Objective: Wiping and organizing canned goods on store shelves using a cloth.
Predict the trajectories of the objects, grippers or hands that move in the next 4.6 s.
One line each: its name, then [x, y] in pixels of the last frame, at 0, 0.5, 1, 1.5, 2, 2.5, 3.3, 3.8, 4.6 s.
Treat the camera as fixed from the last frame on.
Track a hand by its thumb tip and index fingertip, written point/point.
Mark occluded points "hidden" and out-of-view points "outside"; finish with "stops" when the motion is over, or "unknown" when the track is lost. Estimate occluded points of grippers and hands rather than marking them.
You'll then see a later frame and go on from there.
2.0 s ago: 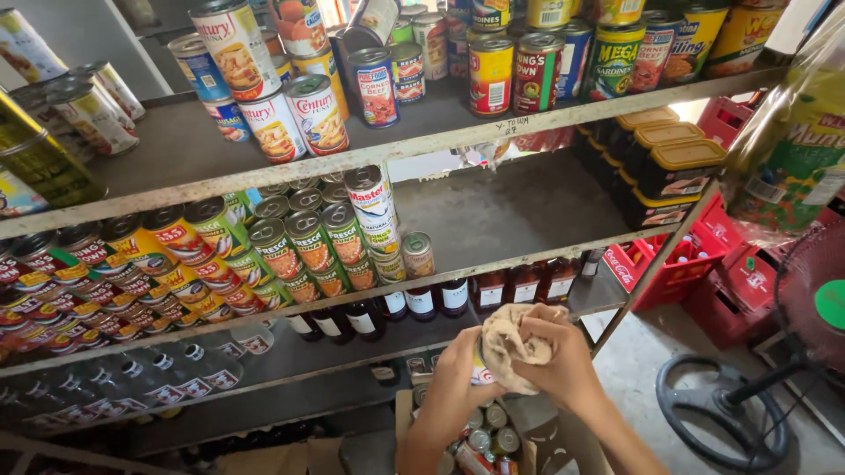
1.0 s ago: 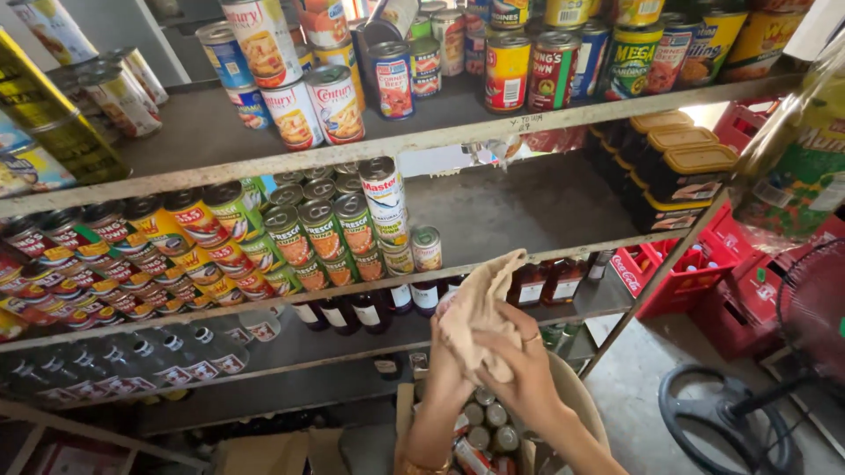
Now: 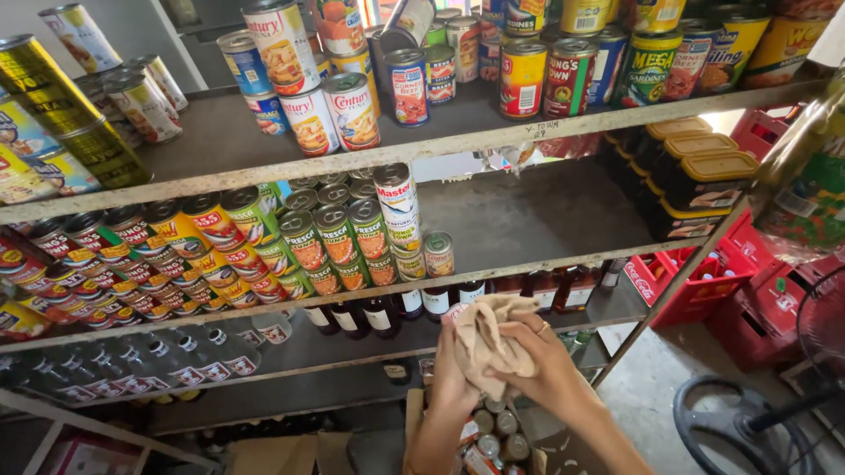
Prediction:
beige cloth: [494, 340] [487, 336] [489, 297] [506, 321] [512, 332] [505, 324] [486, 322] [487, 325] [506, 338]
white Century Tuna can: [457, 325] [451, 325] [458, 326] [466, 328] [474, 329] [474, 343] [460, 333] [452, 326] [477, 346]
left hand: [445, 319]/[475, 309] [438, 324]/[461, 312] [474, 323]/[477, 311] [457, 320]/[476, 317] [455, 317]/[478, 318] [445, 318]/[466, 322] [435, 328]/[456, 325] [431, 316]/[457, 321] [449, 319]/[476, 323]
right hand: [493, 372]/[501, 331] [493, 370]/[493, 326] [487, 349]/[489, 312] [500, 362]/[499, 342] [511, 372]/[510, 352] [507, 356]/[500, 348] [478, 361]/[477, 336] [484, 358]/[480, 347] [508, 337]/[502, 336]

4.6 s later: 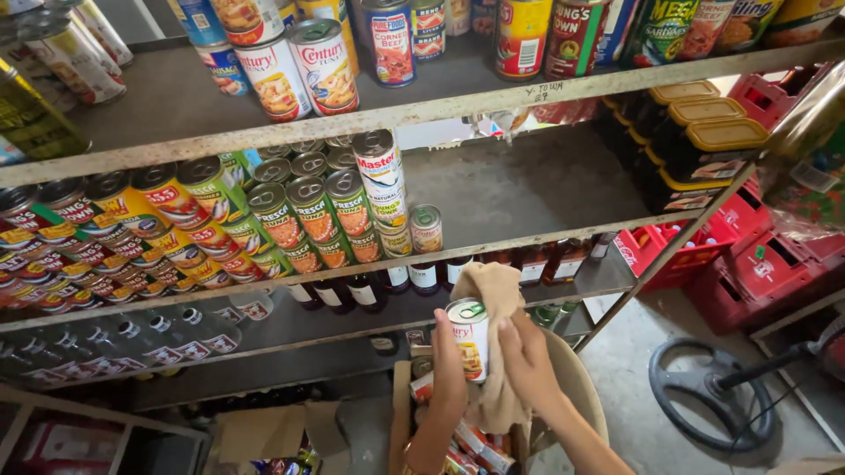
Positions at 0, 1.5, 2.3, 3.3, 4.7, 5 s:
beige cloth: [499, 330] [528, 333] [512, 327] [518, 335] [510, 211] [521, 211]
white Century Tuna can: [469, 339] [486, 339] hidden [462, 336] [467, 260] [459, 239]
left hand: [439, 311]/[468, 315] [521, 357]/[497, 314] [448, 310]/[477, 308] [434, 308]/[463, 308] [480, 268]/[452, 245] [470, 251]/[437, 221]
right hand: [501, 329]/[495, 327] [521, 359]/[525, 339] [506, 368]/[506, 352] [524, 369]/[519, 353] [509, 246]/[514, 214] [465, 271]/[466, 224]

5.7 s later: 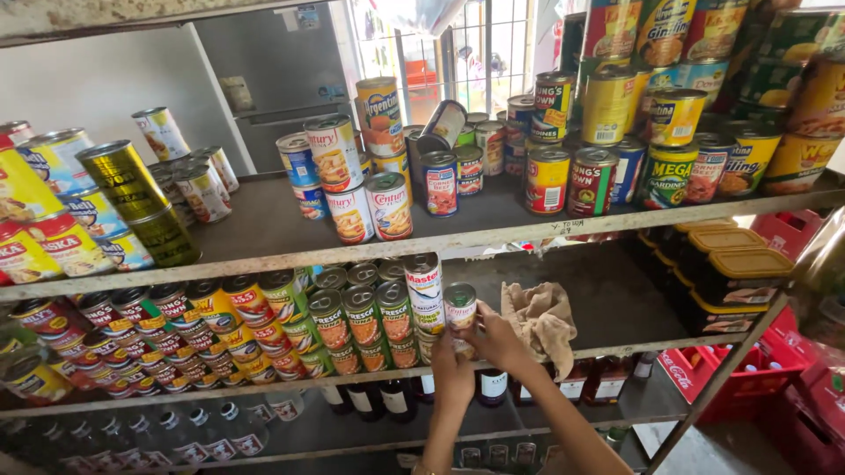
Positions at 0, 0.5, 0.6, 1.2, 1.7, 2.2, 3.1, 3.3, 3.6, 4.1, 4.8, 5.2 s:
beige cloth: [541, 321] [541, 321] [541, 321] [541, 321] [534, 307] [536, 352] [518, 433] [515, 458] [535, 468] [573, 453] [482, 460] [509, 458]
white Century Tuna can: [389, 206] [389, 206] [389, 206] [410, 201] [490, 361] [506, 411] [504, 474] outside outside outside [488, 468] [484, 458]
left hand: [458, 351]/[450, 324] [428, 296]/[426, 291] [395, 256]/[391, 238] [415, 231]/[397, 199] [515, 376]/[469, 338] [530, 421]/[503, 393] [536, 473]/[512, 434] outside/[512, 445] outside/[520, 451] [480, 457]/[482, 436] [480, 466]/[488, 434] [481, 451]/[471, 423]
right hand: [457, 331]/[464, 302] [474, 313]/[476, 301] [457, 271]/[453, 257] [415, 222]/[432, 177] [520, 326]/[519, 305] [544, 361]/[550, 348] [524, 462]/[523, 427] outside/[519, 444] outside/[535, 447] [587, 468]/[576, 429] outside/[505, 445] outside/[510, 426]

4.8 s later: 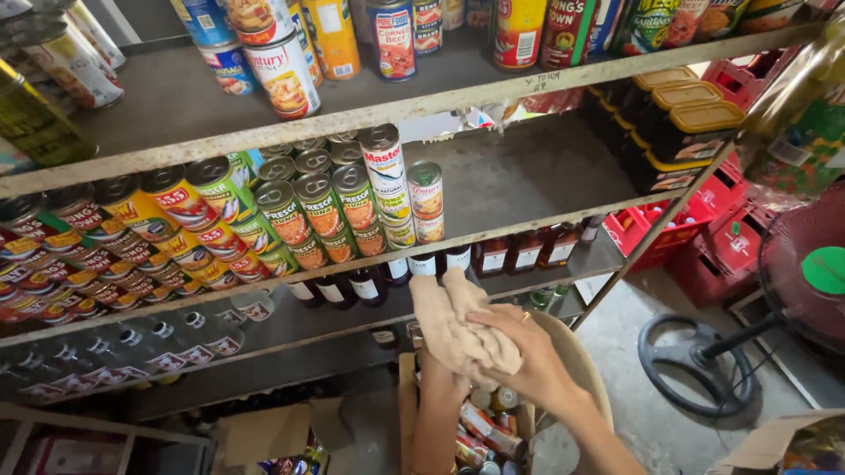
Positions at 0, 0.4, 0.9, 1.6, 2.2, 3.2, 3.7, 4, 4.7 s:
beige cloth: [459, 330] [485, 324] [464, 316] [462, 321] [480, 297] [484, 315] [472, 313] [479, 334] [498, 347]
white Century Tuna can: [463, 336] [458, 328] hidden hidden hidden [447, 320] [440, 322] [448, 336] [464, 322]
left hand: [455, 335]/[461, 308] [455, 323]/[444, 300] [432, 329]/[430, 312] [430, 322]/[440, 307] [426, 315]/[449, 308] [433, 300]/[440, 298] [408, 302]/[440, 293] [423, 313]/[451, 301] [441, 322]/[448, 306]
right hand: [489, 364]/[480, 314] [486, 339]/[485, 296] [458, 368]/[464, 345] [468, 348]/[466, 322] [477, 372]/[458, 331] [482, 359]/[482, 320] [482, 351]/[472, 311] [482, 332]/[473, 295] [510, 336]/[496, 305]

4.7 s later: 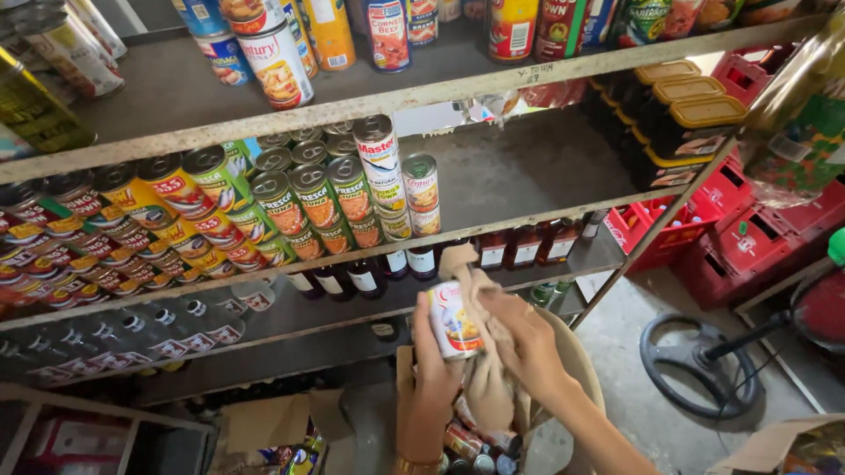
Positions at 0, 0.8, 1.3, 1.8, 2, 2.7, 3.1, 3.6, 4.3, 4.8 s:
beige cloth: [486, 343] [471, 307] [502, 295] [487, 316] [496, 325] [510, 338] [473, 339] [472, 336] [514, 336] [468, 310]
white Century Tuna can: [456, 319] [442, 297] [462, 320] [454, 328] [468, 334] [470, 343] [436, 327] [433, 332] [432, 333] [459, 342]
left hand: [432, 319]/[440, 303] [425, 299]/[460, 295] [488, 341]/[470, 300] [487, 344]/[464, 305] [492, 348]/[474, 312] [503, 357]/[471, 318] [416, 314]/[449, 308] [416, 321]/[445, 309] [406, 321]/[437, 313] [424, 332]/[445, 314]
right hand: [498, 332]/[485, 302] [472, 346]/[461, 325] [513, 319]/[499, 298] [510, 345]/[479, 330] [499, 330]/[476, 309] [528, 348]/[499, 328] [480, 373]/[467, 337] [488, 366]/[464, 344] [514, 348]/[494, 334] [474, 323]/[459, 299]

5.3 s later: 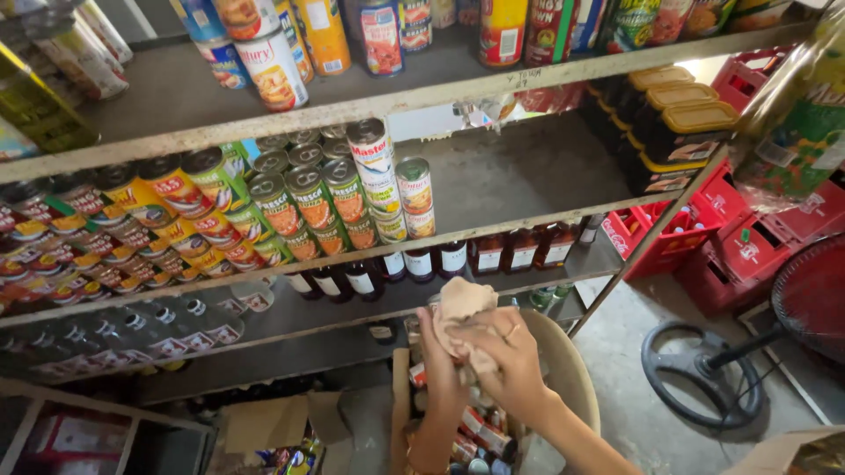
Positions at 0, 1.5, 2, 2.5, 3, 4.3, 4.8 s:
beige cloth: [465, 319] [469, 238] [469, 238] [469, 238] hidden [474, 214] [471, 277]
white Century Tuna can: [436, 317] [434, 182] [412, 160] [409, 152] stops
white Century Tuna can: [246, 16] [246, 16] [246, 16] [246, 16] [267, 10] [448, 262] hidden
left hand: [419, 315]/[451, 305] [442, 201]/[423, 173] [418, 211]/[412, 187] [393, 192]/[386, 174] [253, 43]/[231, 29] [467, 266]/[439, 243] [490, 300]/[469, 266]
right hand: [473, 354]/[457, 329] [446, 216]/[452, 177] [419, 183]/[428, 147] [447, 156]/[449, 142] [272, 45]/[284, 1] [474, 245]/[474, 217] [457, 307]/[448, 280]

